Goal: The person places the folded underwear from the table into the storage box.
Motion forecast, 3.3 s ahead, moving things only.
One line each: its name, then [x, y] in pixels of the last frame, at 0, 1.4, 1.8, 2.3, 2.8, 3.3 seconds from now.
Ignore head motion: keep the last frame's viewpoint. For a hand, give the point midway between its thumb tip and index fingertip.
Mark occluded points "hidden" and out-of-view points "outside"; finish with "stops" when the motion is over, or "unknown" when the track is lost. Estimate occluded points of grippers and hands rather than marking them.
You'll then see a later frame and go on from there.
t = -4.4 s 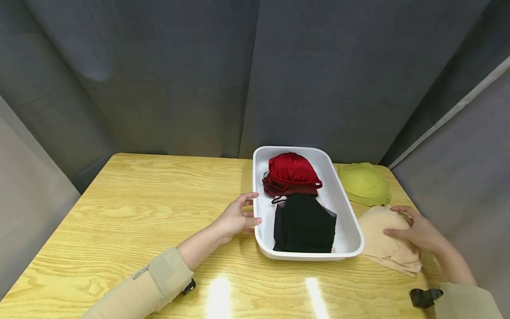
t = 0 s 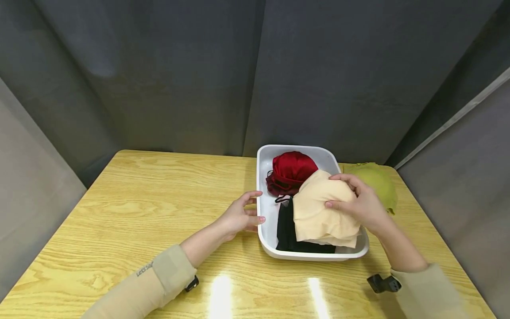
folded beige bra: [327, 210] [313, 222] stops
right hand: [333, 190] [318, 205] [316, 207] [322, 204] [335, 198] [351, 187]

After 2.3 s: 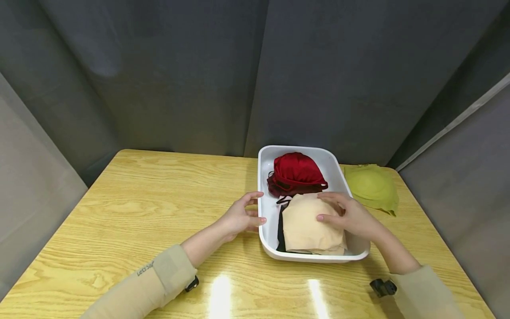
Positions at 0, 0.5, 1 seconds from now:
right hand: [323, 205] [336, 199] [352, 188]

